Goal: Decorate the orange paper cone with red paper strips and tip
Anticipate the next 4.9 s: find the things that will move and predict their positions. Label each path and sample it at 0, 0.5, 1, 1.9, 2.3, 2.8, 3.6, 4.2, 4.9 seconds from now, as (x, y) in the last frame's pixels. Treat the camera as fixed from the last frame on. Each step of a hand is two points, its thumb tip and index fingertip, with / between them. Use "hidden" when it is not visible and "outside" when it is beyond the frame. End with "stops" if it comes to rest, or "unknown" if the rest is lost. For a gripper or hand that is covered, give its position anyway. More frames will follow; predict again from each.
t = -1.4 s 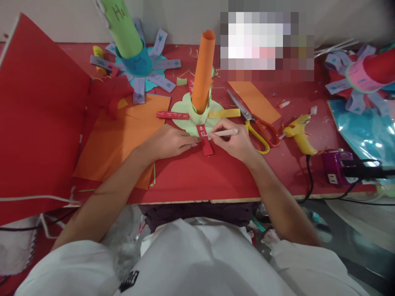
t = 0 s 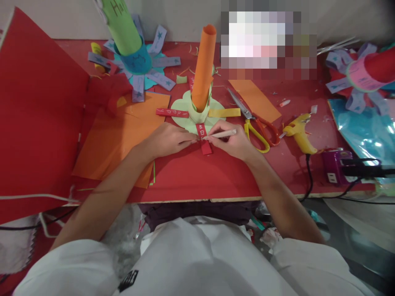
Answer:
white pen: (222, 134) (226, 131) (225, 131) (228, 142) (229, 141) (227, 140) (228, 140) (228, 140) (246, 126)
left hand: (193, 140)/(196, 141) (191, 140)/(196, 141) (192, 140)/(195, 142) (188, 145)/(200, 147) (186, 144)/(200, 147) (187, 144)/(200, 147) (186, 144)/(200, 147) (186, 144)/(201, 147) (205, 130)/(212, 114)
right hand: (206, 139)/(210, 139) (211, 134)/(215, 137) (209, 135)/(215, 137) (212, 140)/(212, 144) (216, 138)/(210, 137) (210, 142)/(214, 145) (211, 142)/(215, 145) (211, 144)/(217, 147) (229, 120)/(233, 129)

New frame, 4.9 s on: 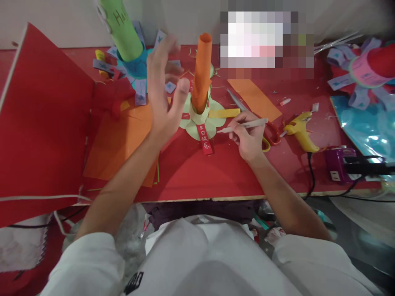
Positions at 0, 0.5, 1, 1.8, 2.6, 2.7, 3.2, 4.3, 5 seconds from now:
orange paper cone with green flower base: (201, 93) (201, 96) (201, 96) (207, 75) (201, 89) (199, 89) (198, 84) stops
white pen: (245, 126) (252, 121) (251, 122) (274, 124) (265, 125) (265, 125) (261, 128) (252, 131) (248, 131)
left hand: (205, 131)/(211, 115) (213, 128)/(215, 96) (211, 114)/(203, 76) (216, 52)/(206, 10) (218, 75)/(220, 54) (218, 69)/(220, 51) (214, 14)/(214, 33) (197, 105)/(200, 88) unknown
right hand: (229, 121)/(233, 129) (238, 113)/(240, 124) (236, 116)/(237, 126) (259, 114)/(256, 120) (251, 116)/(250, 122) (250, 116)/(250, 122) (246, 119)/(245, 126) (237, 124)/(237, 130) (234, 125)/(235, 131)

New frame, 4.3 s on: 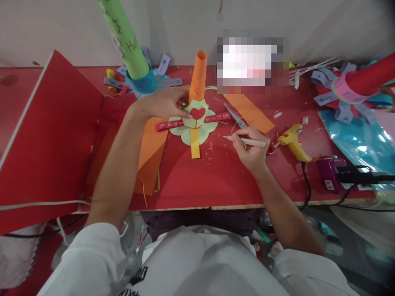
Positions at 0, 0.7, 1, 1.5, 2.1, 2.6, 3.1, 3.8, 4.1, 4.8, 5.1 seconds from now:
orange paper cone with green flower base: (197, 101) (198, 99) (199, 99) (199, 98) (200, 97) (195, 94) (195, 92) stops
white pen: (247, 141) (244, 142) (244, 142) (244, 141) (242, 141) (218, 140) (213, 142) stops
small red paper piece: (118, 104) (118, 104) (118, 104) (118, 104) (118, 104) (118, 104) (118, 104) (124, 103) (125, 106) (171, 87) (200, 127)
right hand: (233, 135)/(234, 140) (231, 136)/(232, 141) (231, 136)/(231, 142) (231, 136)/(232, 142) (231, 134)/(230, 138) (224, 144)/(209, 138) (221, 143)/(209, 132) (218, 145)/(207, 140) (218, 144)/(208, 141) (218, 138)/(210, 135) (203, 123)/(211, 129)

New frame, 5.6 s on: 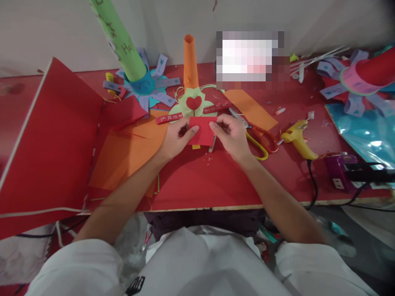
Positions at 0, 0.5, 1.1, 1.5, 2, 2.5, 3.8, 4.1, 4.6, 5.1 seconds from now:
small red paper piece: (202, 131) (208, 121) (203, 124) (200, 124) (199, 130) (200, 131) stops
left hand: (199, 127)/(193, 134) (192, 127)/(199, 115) (203, 131)/(197, 131) (199, 127)/(190, 125) (200, 129)/(199, 121) (202, 129)/(202, 124) stops
right hand: (209, 121)/(216, 132) (215, 118)/(222, 129) (210, 123)/(213, 130) (204, 129)/(208, 120) (204, 126)/(212, 131) (205, 126)/(212, 132) (207, 125)/(213, 132) (207, 125)/(210, 133) stops

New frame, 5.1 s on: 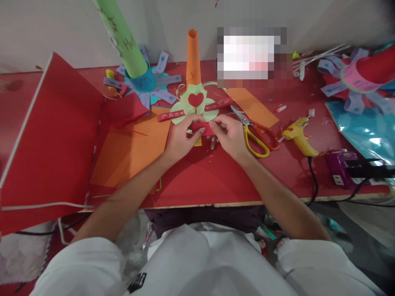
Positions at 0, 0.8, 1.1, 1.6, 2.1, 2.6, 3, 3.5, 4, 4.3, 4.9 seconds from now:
small red paper piece: (204, 128) (205, 127) (207, 124) (206, 125) (209, 122) (209, 121) (205, 118) (202, 119) (200, 118) (195, 116) (194, 117)
scissors with yellow and red handles: (249, 127) (249, 127) (249, 127) (249, 127) (249, 127) (249, 127) (249, 127) (249, 127) (249, 127) (250, 124) (262, 126)
left hand: (206, 127)/(205, 123) (209, 131)/(204, 108) (207, 127)/(201, 109) (206, 128)/(201, 129) (206, 126)/(194, 135) (204, 125)/(198, 133) (201, 121)/(190, 133) (203, 122)/(196, 125) (203, 123)/(203, 123) (199, 121)/(198, 120) (200, 122)/(198, 124)
right hand: (209, 121)/(210, 130) (212, 119)/(214, 130) (215, 117)/(217, 127) (215, 119)/(215, 127) (209, 123)/(212, 124) (203, 126)/(203, 123) (209, 120)/(214, 129) (207, 121)/(211, 130) (207, 118)/(209, 125) (257, 132)/(258, 123) (262, 140)/(275, 139)

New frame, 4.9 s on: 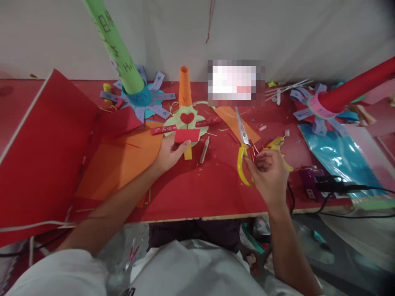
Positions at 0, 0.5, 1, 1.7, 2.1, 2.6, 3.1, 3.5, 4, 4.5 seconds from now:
small red paper piece: (187, 136) (204, 48) (189, 58) (226, 118) (199, 76) (204, 84) (208, 87) (207, 88) (213, 80) (213, 67)
scissors with yellow and red handles: (246, 146) (237, 152) (227, 125) (270, 124) (219, 129) (218, 132) (219, 132) (219, 131) (225, 127) (215, 132)
left hand: (191, 140)/(191, 141) (209, 51)/(209, 69) (200, 62)/(192, 59) (239, 126)/(225, 133) (218, 83)/(203, 97) (225, 90)/(209, 102) (228, 93)/(214, 105) (227, 94)/(212, 106) (229, 91)/(211, 95) (227, 79)/(204, 91)
right hand: (246, 159)/(257, 158) (214, 178)/(219, 172) (230, 138)/(203, 145) (234, 125)/(234, 133) (215, 145)/(200, 143) (211, 147)/(202, 151) (211, 146)/(206, 151) (205, 144)/(209, 154) (217, 140)/(213, 152) (211, 146)/(203, 152)

